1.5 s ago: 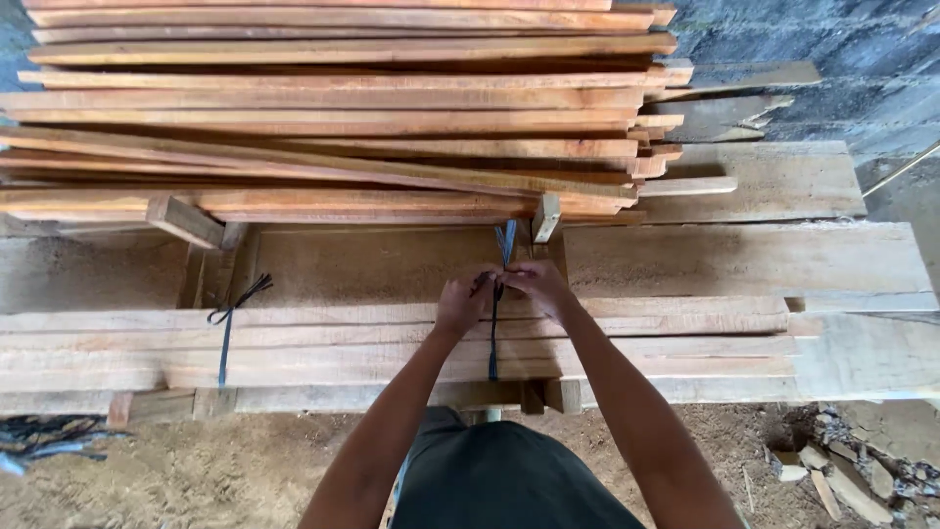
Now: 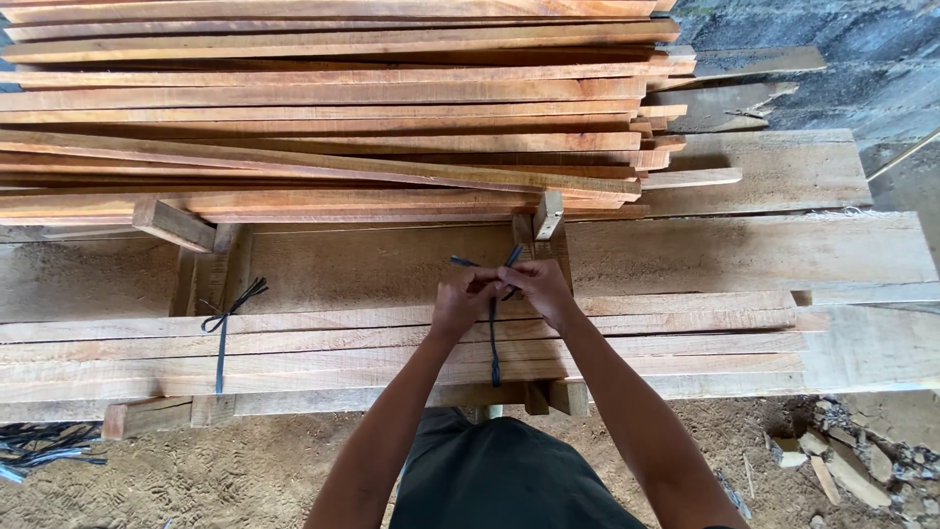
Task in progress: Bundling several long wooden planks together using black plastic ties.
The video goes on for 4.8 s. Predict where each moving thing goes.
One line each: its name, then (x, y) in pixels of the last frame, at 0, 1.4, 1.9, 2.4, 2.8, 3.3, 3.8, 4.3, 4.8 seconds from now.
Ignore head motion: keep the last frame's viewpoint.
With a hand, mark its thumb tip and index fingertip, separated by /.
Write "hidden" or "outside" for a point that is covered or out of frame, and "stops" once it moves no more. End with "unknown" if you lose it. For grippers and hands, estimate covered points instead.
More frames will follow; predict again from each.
left hand: (498, 282)/(493, 273) (500, 279)/(492, 297) (506, 292)/(502, 291) (498, 290)/(497, 302) (497, 285)/(499, 298) (495, 272)/(500, 267) (495, 267)/(499, 273) (500, 274)/(504, 273) (502, 274)/(506, 278)
right hand: (503, 271)/(501, 272) (498, 284)/(501, 292) (510, 278)/(510, 276) (515, 302)/(511, 292) (510, 293)/(507, 286) (512, 280)/(502, 280) (507, 283)/(509, 276) (506, 274)/(517, 274) (505, 280)/(506, 267)

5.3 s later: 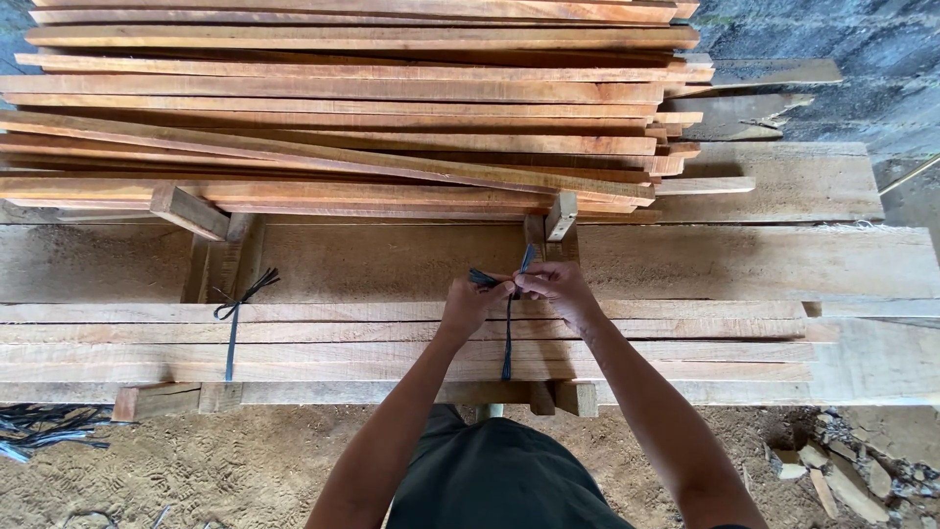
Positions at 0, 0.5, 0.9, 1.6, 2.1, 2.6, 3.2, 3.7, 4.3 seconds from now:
bundle of pale wooden planks: (388, 342) (388, 342) (388, 342) (388, 342) (388, 342) (388, 342) (388, 342) (375, 342) (368, 353)
black plastic tie: (513, 294) (514, 294) (511, 290) (507, 295) (513, 298) (511, 301) (506, 314) (497, 319) (492, 327)
left hand: (513, 282)/(512, 283) (508, 288)/(506, 286) (496, 285)/(498, 281) (493, 298)/(492, 293) (501, 263)/(510, 266) (500, 265)/(511, 270) (489, 309)/(501, 331) (482, 323)/(496, 342) (483, 325)/(486, 327)
right hand: (518, 282)/(521, 276) (516, 273)/(522, 279) (520, 259)/(528, 266) (521, 255)/(527, 264) (523, 245)/(514, 253) (519, 236)/(520, 248) (512, 238)/(525, 250) (461, 266)/(472, 285) (484, 248)/(489, 267)

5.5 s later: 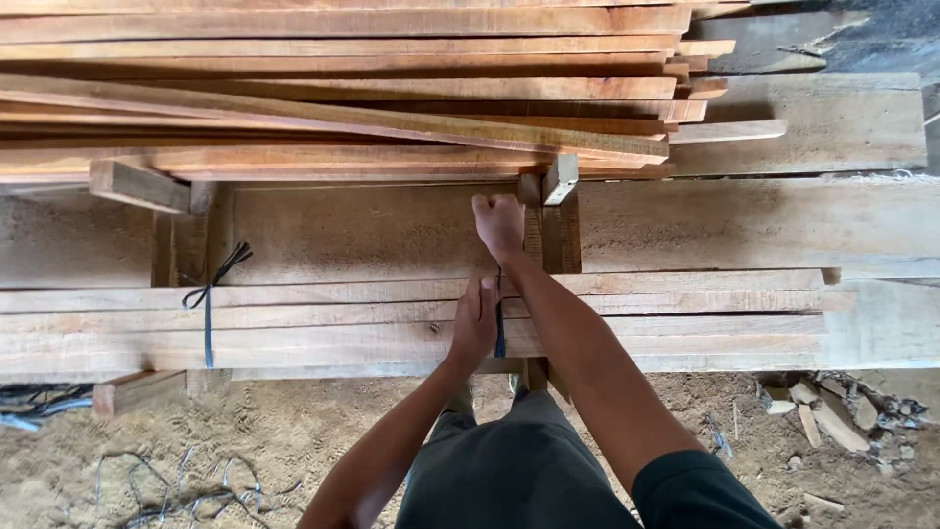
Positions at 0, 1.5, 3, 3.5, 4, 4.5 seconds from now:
bundle of pale wooden planks: (374, 322) (372, 296) (369, 302) (388, 309) stops
left hand: (484, 277)/(497, 299) (485, 273)/(493, 293) (491, 268)/(494, 288) (496, 225)/(499, 247) (483, 217)/(501, 237) (493, 251)/(491, 241)
right hand: (482, 200)/(487, 221) (463, 211)/(473, 228) (469, 205)/(476, 221) (541, 222)/(541, 240) (522, 292)/(506, 262) (519, 289)/(505, 256)

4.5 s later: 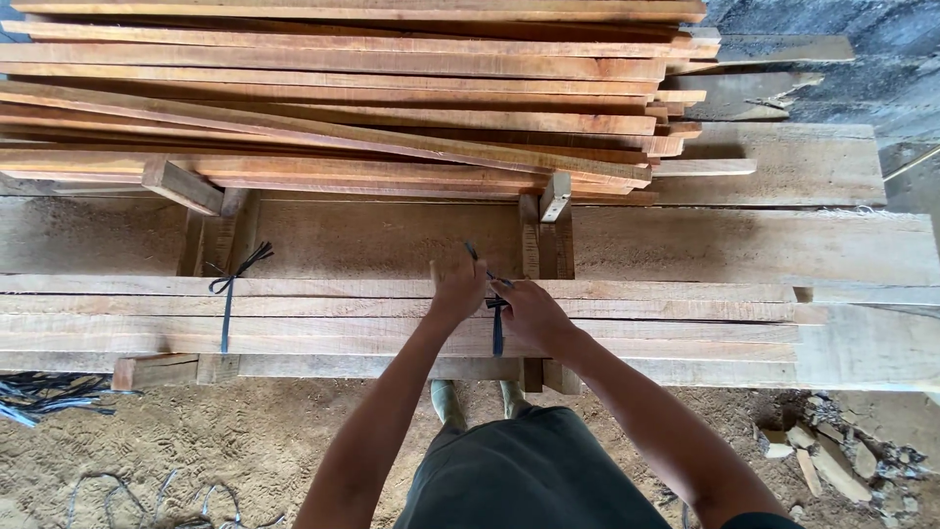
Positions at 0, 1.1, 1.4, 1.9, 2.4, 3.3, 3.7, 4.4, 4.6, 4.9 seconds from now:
black plastic tie: (495, 300) (495, 299) (496, 300) (494, 297) (497, 290) stops
left hand: (481, 273)/(480, 264) (488, 277)/(487, 286) (496, 275)/(497, 275) (499, 266)/(495, 273) (498, 273)/(493, 273) (497, 280)/(489, 279) (498, 279)/(489, 278) (498, 276)/(492, 274) (497, 280)/(490, 275) (499, 278)/(488, 283)
right hand: (503, 309)/(491, 278) (506, 312)/(491, 279) (505, 312)/(492, 281) (506, 314)/(494, 279) (516, 278)/(517, 309) (490, 245)/(484, 208) (521, 280)/(510, 261) (508, 281)/(503, 284) (497, 272)/(494, 276) (488, 262)/(488, 258)

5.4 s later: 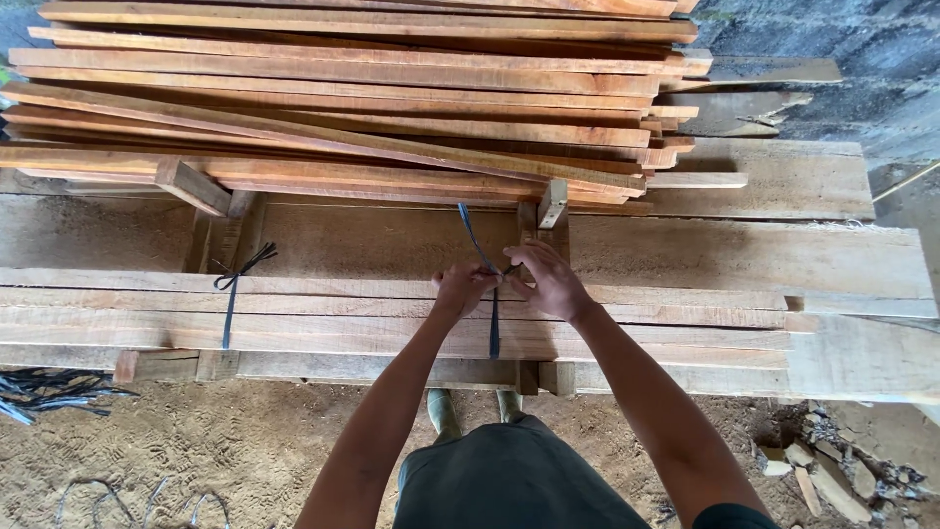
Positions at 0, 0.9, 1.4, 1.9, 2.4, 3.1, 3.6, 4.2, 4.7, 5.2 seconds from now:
black plastic tie: (495, 282) (494, 289) (494, 289) (498, 293) (494, 285) (505, 274) (508, 280) (519, 280) (510, 280) (501, 286)
left hand: (508, 279)/(492, 285) (499, 281)/(486, 277) (489, 288)/(478, 267) (490, 288)/(475, 287) (487, 282)/(468, 275) (499, 283)/(494, 277) (490, 276)/(485, 282) (485, 296)/(479, 292) (488, 289)/(480, 295) (490, 301)/(482, 313)
right hand: (514, 274)/(515, 263) (501, 286)/(494, 279) (498, 288)/(498, 281) (493, 288)/(503, 291) (499, 281)/(494, 280) (502, 275)/(502, 277) (500, 275)/(504, 277) (507, 272)/(509, 271) (501, 270)/(488, 269) (467, 271)/(494, 277)

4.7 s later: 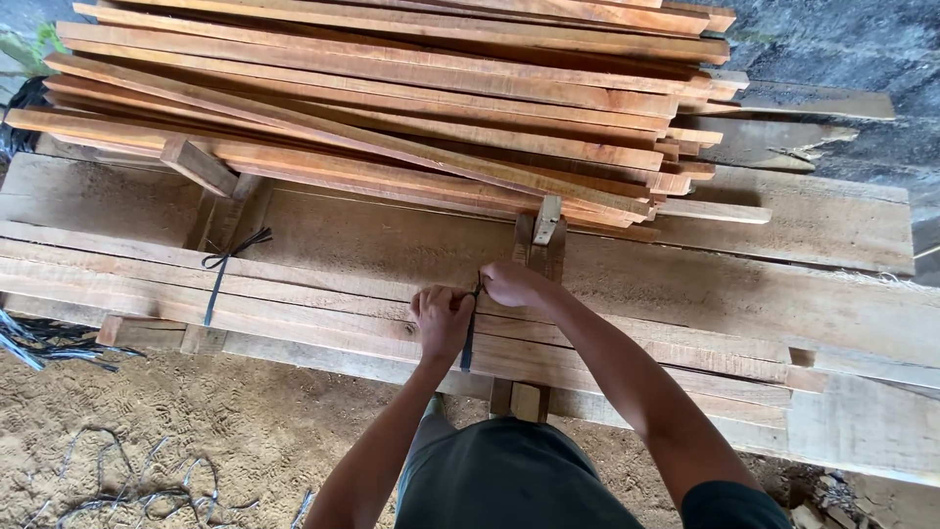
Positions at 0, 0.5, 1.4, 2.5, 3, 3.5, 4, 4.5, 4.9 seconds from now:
bundle of pale wooden planks: (364, 314) (364, 314) (373, 316) (352, 314) (359, 289) (368, 251) (373, 253) stops
black plastic tie: (476, 294) (468, 299) (425, 328) (425, 328) (425, 328) (425, 328) (425, 328) hidden hidden
left hand: (472, 299)/(464, 304) (473, 311)/(464, 321) (386, 300)/(383, 282) (276, 312)/(291, 304) (266, 308)/(315, 258) (284, 265)/(279, 203) (342, 268)/(358, 219) (274, 259)/(274, 215) (278, 262)/(275, 217)
right hand: (490, 282)/(480, 278) (457, 278)/(484, 287) (472, 273)/(486, 271) (458, 361)/(440, 320) (476, 353)/(465, 288) (452, 304)/(495, 237) (406, 277)/(393, 225) (500, 298)/(505, 244) (495, 300)/(500, 248)

